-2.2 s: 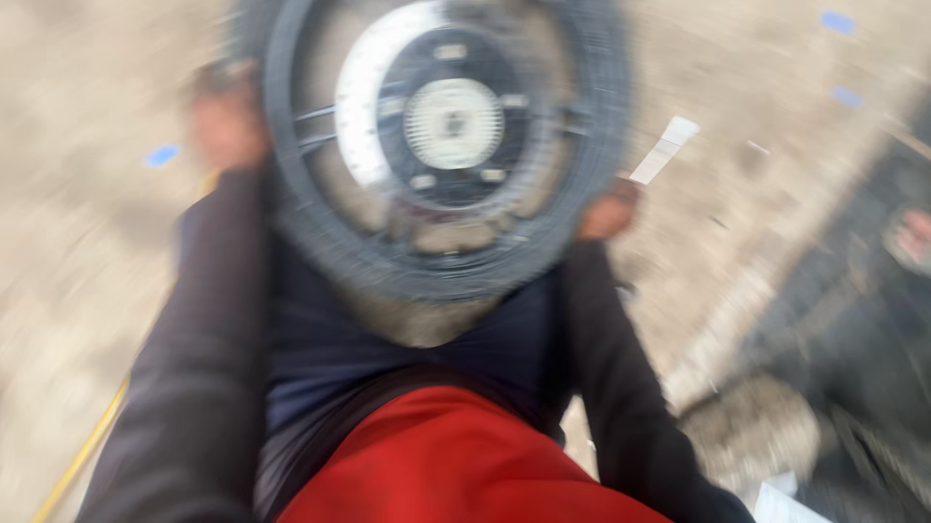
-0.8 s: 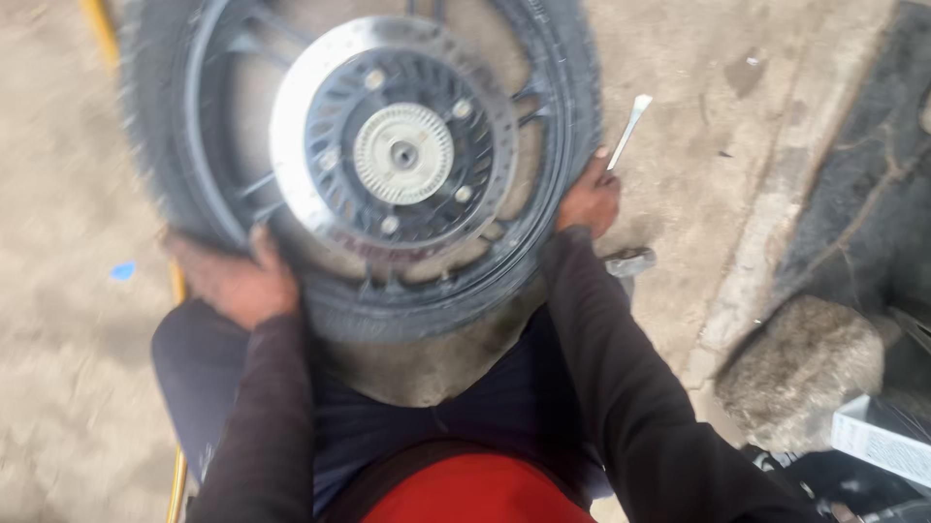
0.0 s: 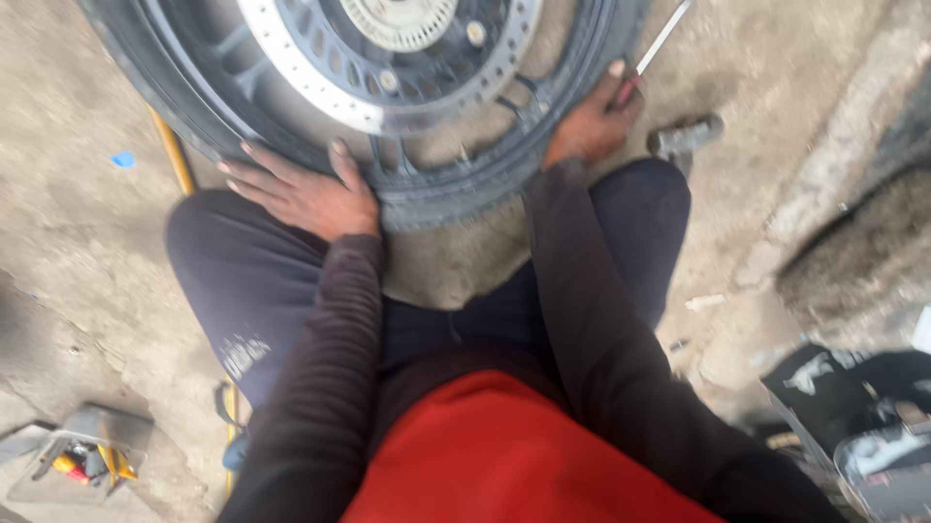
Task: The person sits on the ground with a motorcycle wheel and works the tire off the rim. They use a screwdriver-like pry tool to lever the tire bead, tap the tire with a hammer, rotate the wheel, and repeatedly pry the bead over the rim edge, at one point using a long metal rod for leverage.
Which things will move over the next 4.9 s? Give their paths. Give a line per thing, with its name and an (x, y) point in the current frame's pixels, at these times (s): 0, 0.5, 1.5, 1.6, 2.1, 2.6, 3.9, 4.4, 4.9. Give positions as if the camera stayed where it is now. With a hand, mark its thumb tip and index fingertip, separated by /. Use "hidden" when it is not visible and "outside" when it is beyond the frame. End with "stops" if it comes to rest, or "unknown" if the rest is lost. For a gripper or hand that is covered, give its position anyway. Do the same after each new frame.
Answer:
motorcycle wheel with tire: (371, 36) outside outside outside outside outside hidden hidden hidden
red-handled flat screwdriver: (649, 55) (650, 32) (728, 15) (728, 15) (728, 15) (728, 15) (728, 15) (728, 15) outside
left hand: (339, 142)/(248, 149) (344, 117)/(238, 101) (442, 205)/(415, 137) (463, 218)/(434, 145) unknown
right hand: (627, 60)/(641, 71) (641, 28)/(631, 57) (619, 69)/(607, 69) (654, 52)/(610, 39) outside (501, 134)/(501, 116) (509, 70)/(498, 70) (663, 1)/outside (687, 39)/(701, 33)

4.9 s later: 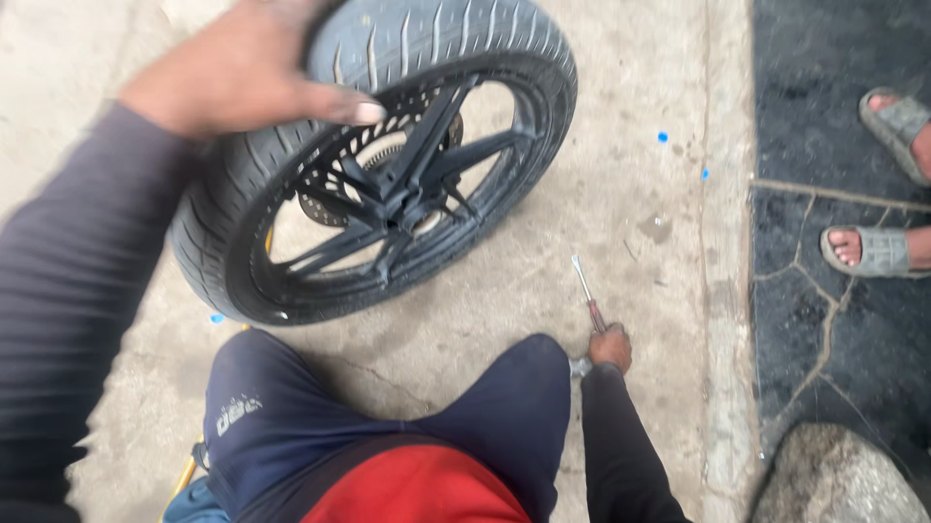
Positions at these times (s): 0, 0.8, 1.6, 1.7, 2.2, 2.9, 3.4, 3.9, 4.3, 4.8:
motorcycle wheel with tire: (378, 167) (362, 184) (340, 178) (339, 177) (341, 193) (331, 227) (323, 238) (316, 238) (313, 220) (314, 217)
red-handled flat screwdriver: (589, 298) (515, 174) (449, 146) (441, 137) (435, 182) (435, 281) (435, 292) (446, 267) (426, 234) (426, 244)
steel-headed hammer: (579, 372) (579, 372) (579, 372) (579, 372) (579, 372) (579, 372) (579, 372) (594, 385) (617, 357) (561, 397)
left hand: (370, 119)/outside (340, 99)/(305, 6) (338, 42)/outside (337, 42)/outside (375, 78)/outside (416, 203)/(454, 81) (405, 168)/(436, 115) (406, 147)/(439, 97) (400, 138)/(427, 74) (396, 156)/(430, 81)
right hand: (596, 326)/(607, 325) (590, 189)/(608, 167) (521, 176)/(536, 152) (514, 169)/(529, 145) (479, 202)/(488, 201) (466, 286)/(479, 293) (533, 335)/(578, 275) (583, 382)/(595, 384) (589, 358)/(609, 337) (521, 365)/(550, 344)

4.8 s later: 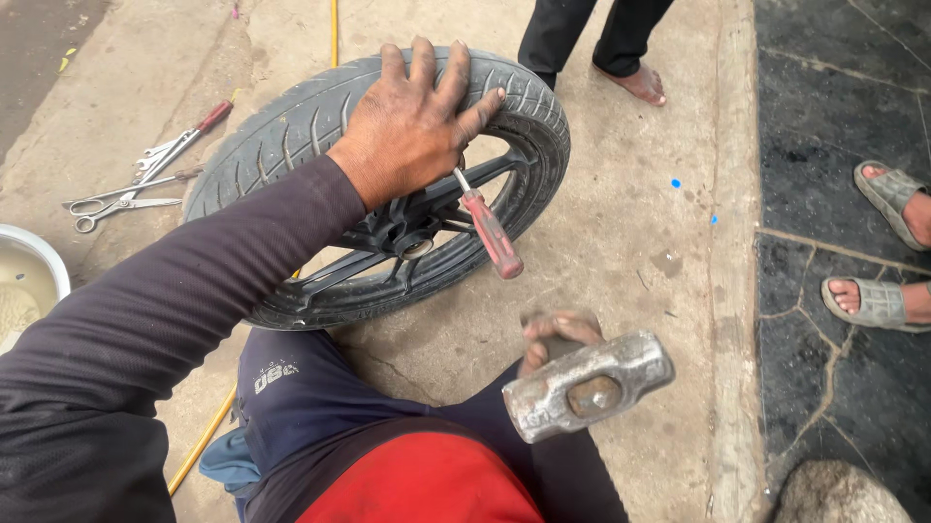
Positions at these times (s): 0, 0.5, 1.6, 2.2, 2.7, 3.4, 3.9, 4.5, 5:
motorcycle wheel with tire: (381, 192) (382, 199) (371, 197) (360, 198) (360, 197) (357, 184) (361, 182) (364, 180) (371, 177)
red-handled flat screwdriver: (482, 215) (485, 184) hidden hidden (410, 75) (377, 58) (351, 45) (374, 45) (393, 46)
steel-headed hammer: (582, 378) (522, 273) (365, 46) (360, 54) outside outside hidden hidden hidden
left hand: (457, 149)/(497, 89) (457, 148)/(494, 73) (428, 79)/(411, 57) (430, 98)/(412, 58) (427, 104)/(377, 54) (394, 69)/(368, 38) (406, 65)/(380, 40) (424, 18)/outside (452, 56)/(399, 14)
right hand: (551, 335)/(576, 323) (510, 305)/(543, 280) (467, 75)/(497, 34) (444, 116)/(476, 59) (384, 70)/(424, 41) (370, 44)/outside outside (368, 23)/outside (225, 6)/outside

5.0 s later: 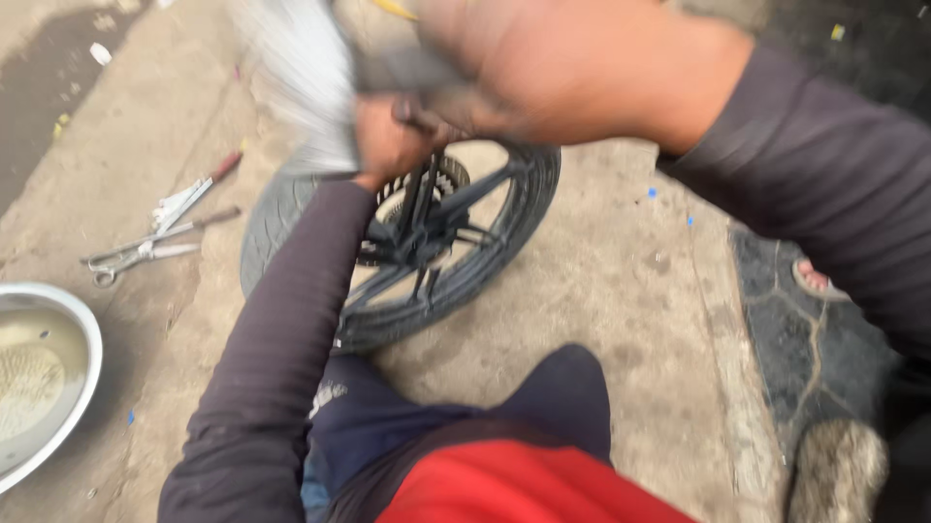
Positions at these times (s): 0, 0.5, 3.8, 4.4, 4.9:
motorcycle wheel with tire: (404, 218) (409, 221) (407, 217) (402, 213) (428, 205)
red-handled flat screwdriver: (419, 118) (427, 121) (426, 106) (431, 114) (471, 132)
steel-headed hammer: (349, 73) (353, 74) hidden (636, 260) (650, 433)
left hand: (465, 122)/(422, 95) (478, 143)/(437, 99) (475, 126)/(412, 79) (460, 145)/(410, 87) (474, 150)/(460, 101)
right hand: (397, 123)/(435, 50) (473, 120)/(500, 58) unknown

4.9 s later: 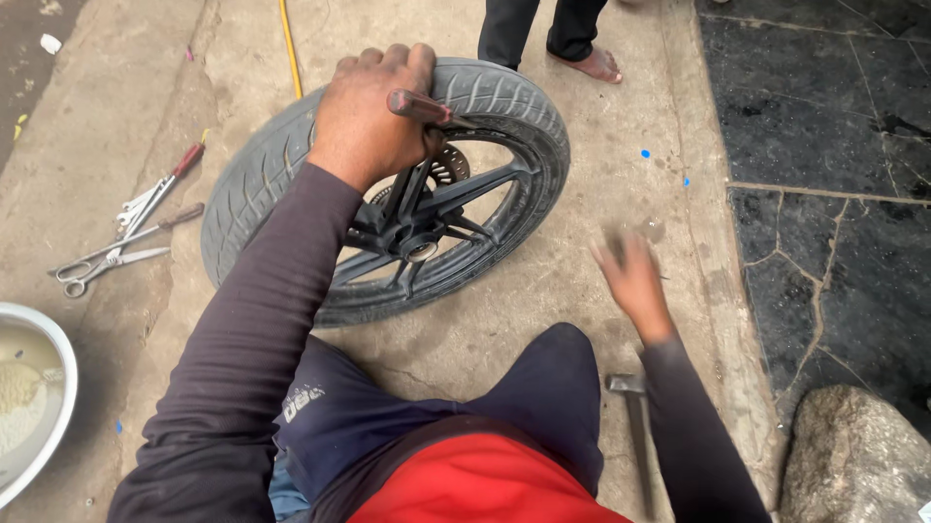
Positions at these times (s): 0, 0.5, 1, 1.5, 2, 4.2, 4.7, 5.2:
motorcycle wheel with tire: (388, 196) (391, 210) (401, 219) (397, 206) (393, 193) (380, 200) stops
red-handled flat screwdriver: (429, 112) (488, 140) (554, 171) (491, 139) (429, 106) (458, 78) (463, 81) (464, 86)
steel-headed hammer: (636, 424) (636, 424) (636, 424) (623, 445) (634, 415) hidden hidden hidden
left hand: (434, 132)/(413, 78) (428, 150)/(429, 90) (543, 198)/(517, 107) unknown
right hand: (597, 260)/(610, 239) (396, 158)/(404, 162) (634, 146)/(603, 130) (617, 430)/(641, 440) (624, 416)/(624, 422) (553, 46)/(554, 11) unknown

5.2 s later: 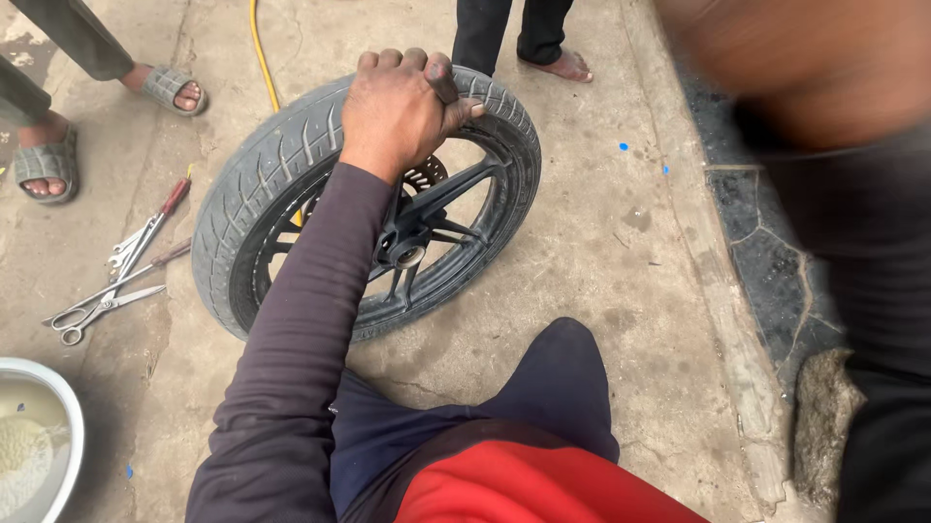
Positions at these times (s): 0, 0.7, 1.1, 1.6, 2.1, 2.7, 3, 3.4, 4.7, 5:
motorcycle wheel with tire: (371, 206) (364, 213) (358, 213) (369, 214) (368, 213) (360, 210) (372, 216) (399, 233) (354, 229) (353, 223)
red-handled flat screwdriver: (442, 78) (406, 121) (400, 117) (466, 129) (544, 143) (514, 88) (542, 149) (542, 211) (442, 55) (444, 47)
steel-headed hammer: hidden (648, 353) (631, 424) stops
left hand: (478, 112)/(429, 78) (375, 89)/(381, 62) (394, 78)/(345, 93) (419, 119)/(377, 105) (472, 78)/(440, 112) (450, 75)/(416, 108) (468, 94)/(435, 114) (497, 135)/(477, 140) (420, 295)/(401, 275) (385, 202)/(366, 191)
right hand: (529, 58)/(532, 28) (643, 352)/(649, 365) (584, 236)/(595, 220) (457, 119)/(459, 94) (655, 76)/(621, 75) outside/(536, 2) (563, 153)/(554, 142) (549, 214)/(534, 199) (440, 73)/(436, 56) (441, 66)/(439, 45)

